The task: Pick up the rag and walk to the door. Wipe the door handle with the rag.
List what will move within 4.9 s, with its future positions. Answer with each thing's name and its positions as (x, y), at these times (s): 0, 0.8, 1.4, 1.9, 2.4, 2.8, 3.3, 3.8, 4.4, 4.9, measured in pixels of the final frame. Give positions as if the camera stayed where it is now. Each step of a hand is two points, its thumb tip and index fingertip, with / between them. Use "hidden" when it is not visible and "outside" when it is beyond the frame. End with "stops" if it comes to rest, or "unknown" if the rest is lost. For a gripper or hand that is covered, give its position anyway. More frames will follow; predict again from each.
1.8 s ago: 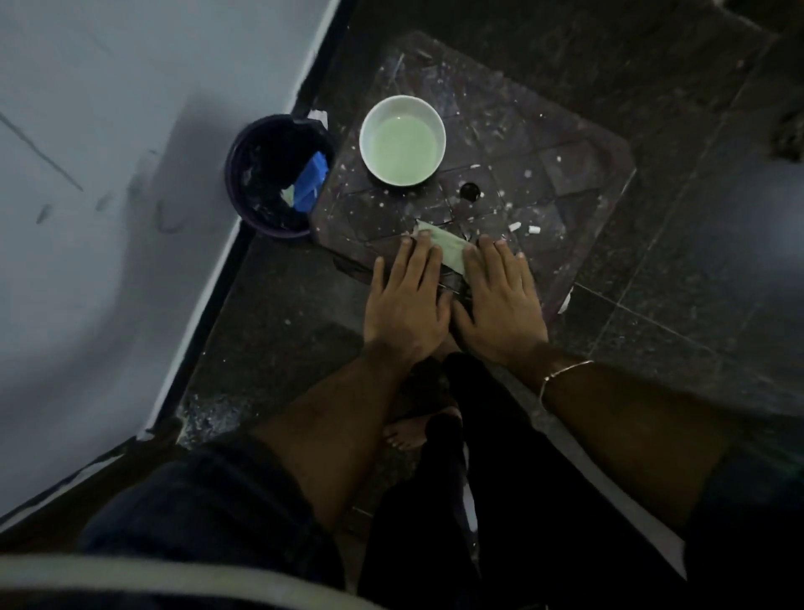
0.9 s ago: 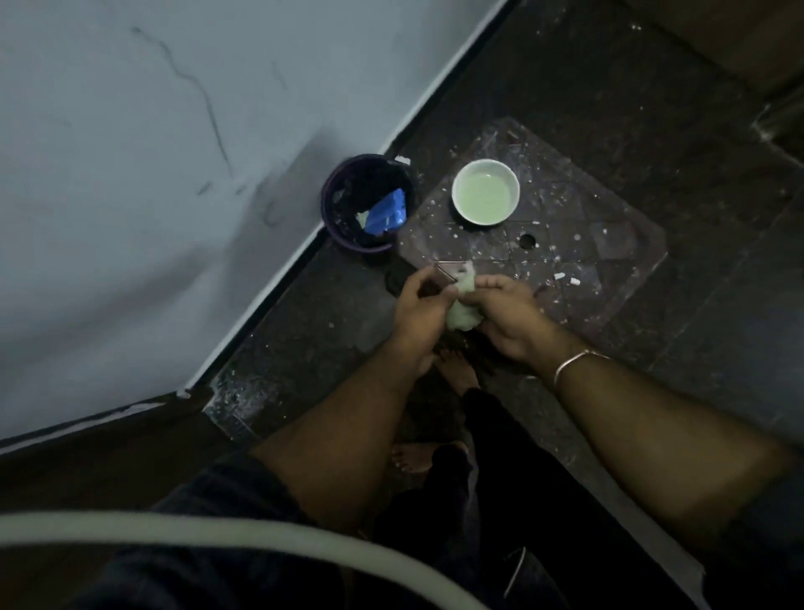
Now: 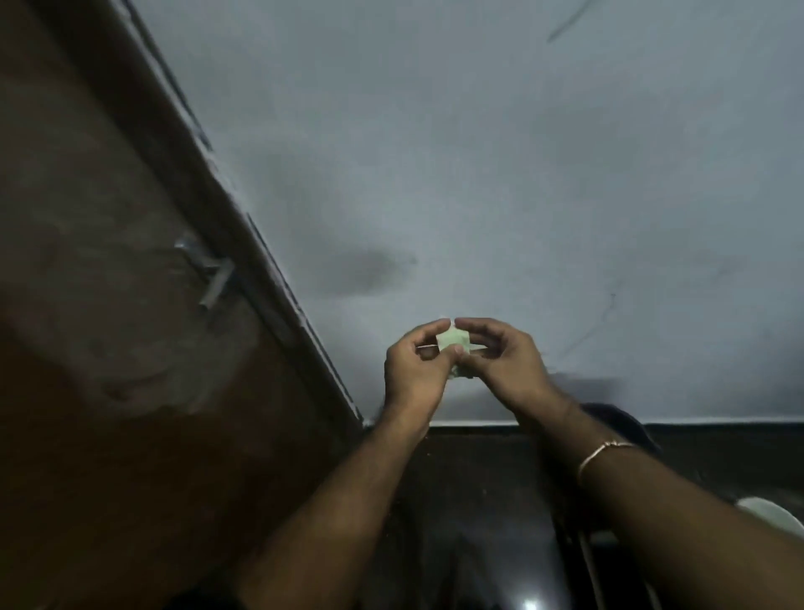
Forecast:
light green rag: (454, 345) (266, 270) (214, 265) (160, 287) (155, 291) (196, 305) (175, 253) (173, 287) (171, 277) (170, 284)
left hand: (458, 347)/(449, 320) (276, 275)/(260, 257) (221, 271)/(177, 258) (181, 301)/(151, 274) (159, 294)/(155, 288) (196, 310)/(191, 309) (177, 307)/(175, 303) (185, 313)/(188, 299) (187, 309)/(189, 304) (184, 314)/(187, 306)
right hand: (454, 353)/(455, 325) (278, 278)/(261, 247) (228, 272)/(205, 249) (181, 304)/(164, 275) (160, 282)/(158, 281) (199, 305)/(191, 309) (188, 264)/(182, 259) (188, 296)/(174, 294) (186, 293)/(171, 288) (192, 300)/(177, 297)

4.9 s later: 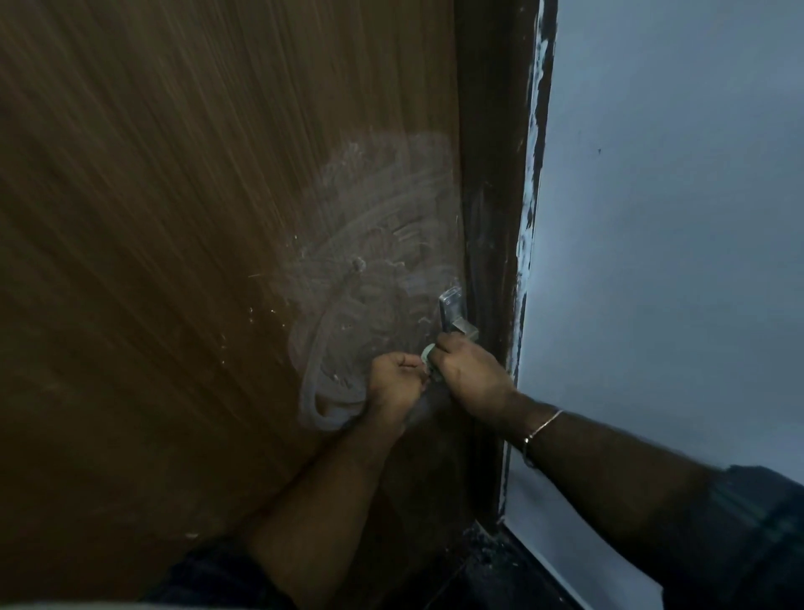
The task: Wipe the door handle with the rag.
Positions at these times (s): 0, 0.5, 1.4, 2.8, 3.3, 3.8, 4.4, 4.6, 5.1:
light green rag: (430, 355) (430, 360) (439, 368) (446, 363) (442, 366) (457, 350) (444, 369) (465, 347) (475, 341)
right hand: (438, 370)/(428, 356) (439, 368)/(429, 354) (435, 368)/(432, 362) (444, 366)/(436, 356) (437, 374)/(434, 366) (458, 356)/(454, 351) (433, 381)/(436, 374) (464, 355)/(461, 346) (474, 348)/(479, 336)

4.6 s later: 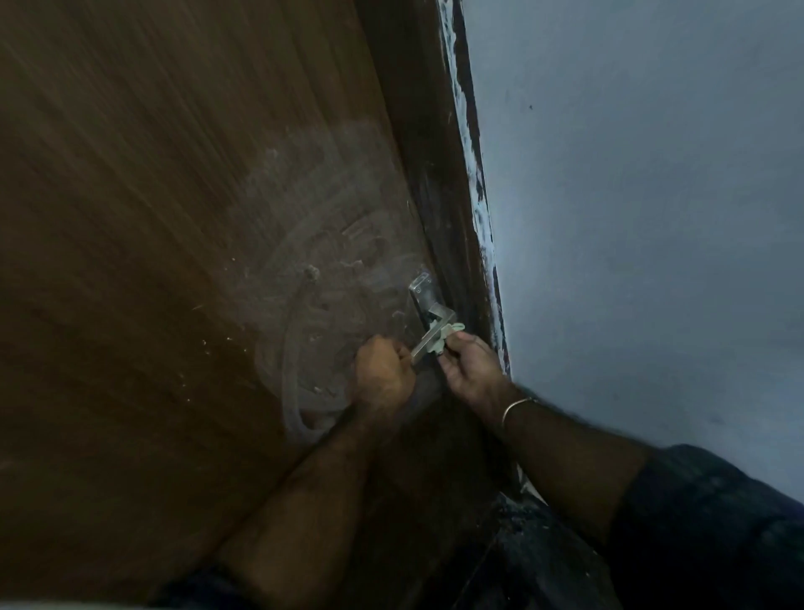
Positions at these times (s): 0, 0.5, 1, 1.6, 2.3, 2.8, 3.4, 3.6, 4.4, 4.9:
light green rag: (442, 333) (452, 325) (445, 320) (418, 343) (414, 344) (405, 371) (438, 311) (427, 311) (436, 310) (440, 330)
left hand: (404, 359)/(411, 362) (404, 357)/(412, 361) (402, 358)/(409, 363) (403, 356)/(402, 362) (397, 356)/(401, 362) (404, 369)/(404, 362) (428, 340)/(425, 330) (427, 341)/(424, 333) (425, 351)/(425, 338) (430, 345)/(430, 340)
right hand: (442, 341)/(438, 333) (451, 333)/(455, 320) (453, 326)/(451, 316) (426, 348)/(420, 341) (420, 352)/(413, 343) (412, 372)/(410, 370) (444, 329)/(438, 320) (431, 325)/(424, 310) (449, 342)/(438, 315) (445, 330)/(435, 328)

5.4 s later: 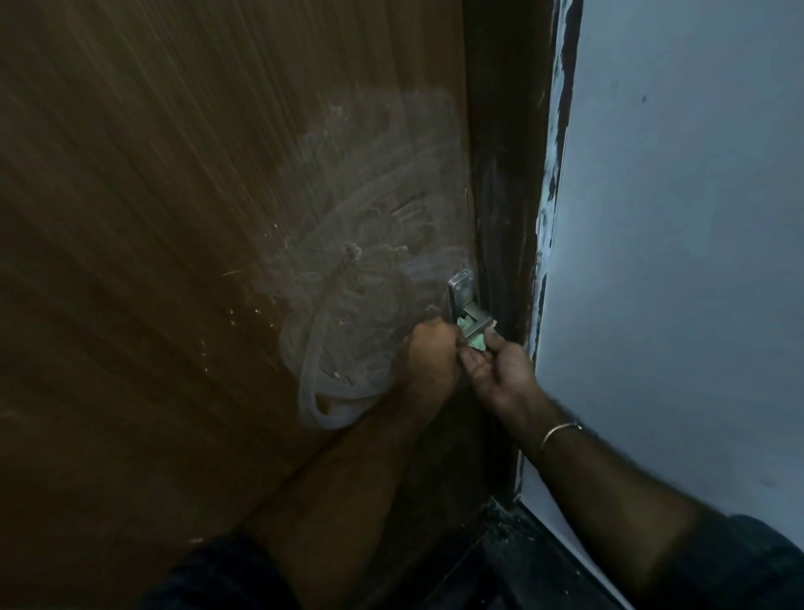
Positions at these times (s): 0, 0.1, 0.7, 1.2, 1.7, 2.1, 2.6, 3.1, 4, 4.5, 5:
light green rag: (474, 333) (480, 341) (474, 272) (464, 267) (457, 272) (456, 283) (455, 297) (463, 290) (460, 292) (443, 289) (448, 280)
right hand: (481, 334)/(477, 324) (489, 342)/(484, 332) (473, 289)/(476, 267) (475, 284)/(468, 275) (468, 286)/(460, 277) (460, 318)/(440, 298) (458, 301)/(455, 298) (462, 293)/(465, 283) (469, 294)/(464, 283) (452, 310)/(437, 289) (470, 310)/(452, 287)

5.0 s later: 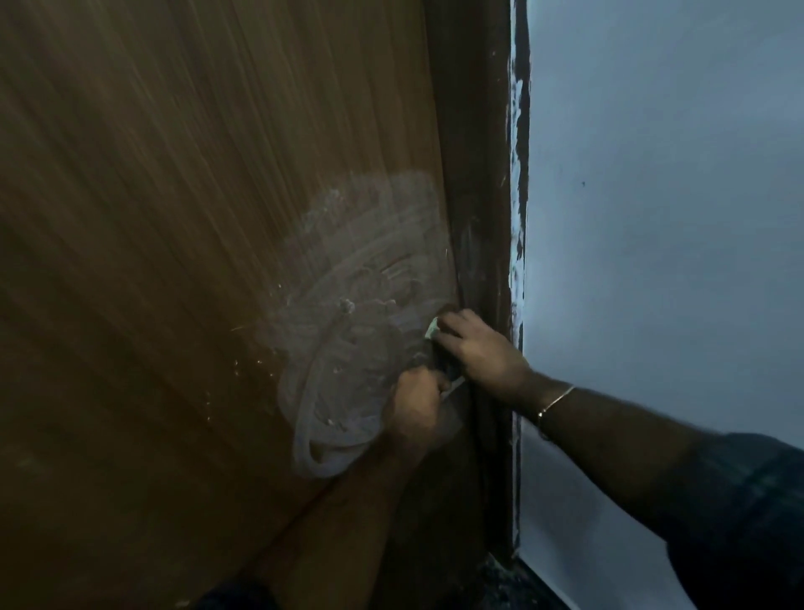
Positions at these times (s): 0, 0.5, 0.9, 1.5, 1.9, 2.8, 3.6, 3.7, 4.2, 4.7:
light green rag: (433, 328) (437, 361) (436, 331) (460, 334) (463, 337) hidden hidden hidden (444, 317) (439, 324)
right hand: (454, 355)/(437, 334) (448, 379)/(446, 367) (456, 355)/(443, 339) (458, 352)/(458, 331) (467, 339)/(454, 342) (482, 375)/(473, 371) (455, 371)/(449, 364) (450, 370)/(441, 360) (456, 339)/(443, 319) (456, 342)/(439, 333)

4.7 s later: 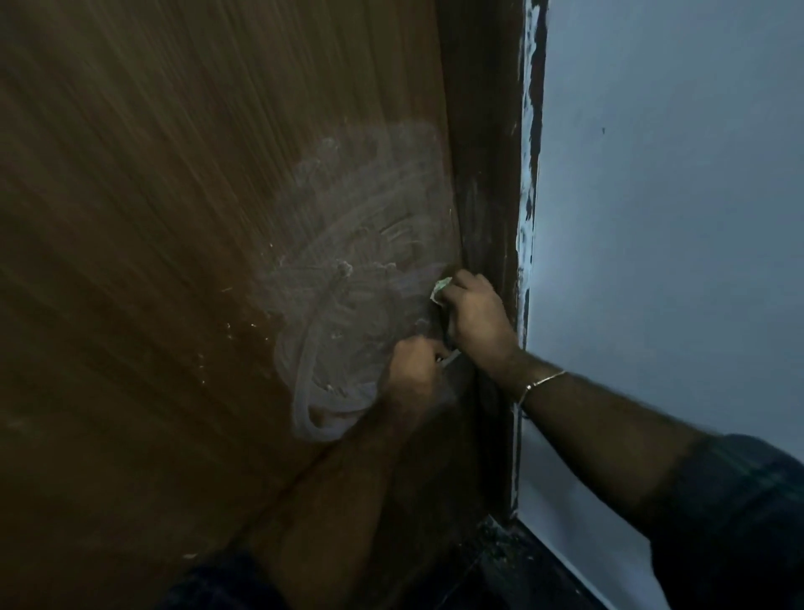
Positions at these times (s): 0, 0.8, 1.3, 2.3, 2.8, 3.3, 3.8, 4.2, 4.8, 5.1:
light green rag: (440, 289) (435, 304) (460, 314) (448, 324) (442, 329) (448, 325) (445, 325) (454, 359) (446, 346) (442, 340)
right hand: (457, 307)/(440, 299) (448, 322)/(434, 304) (471, 324)/(461, 306) (451, 351)/(454, 341) (440, 340)/(443, 338) (442, 345)/(440, 337) (445, 329)/(450, 322) (456, 363)/(453, 366) (437, 370)/(439, 362) (439, 349)/(443, 352)

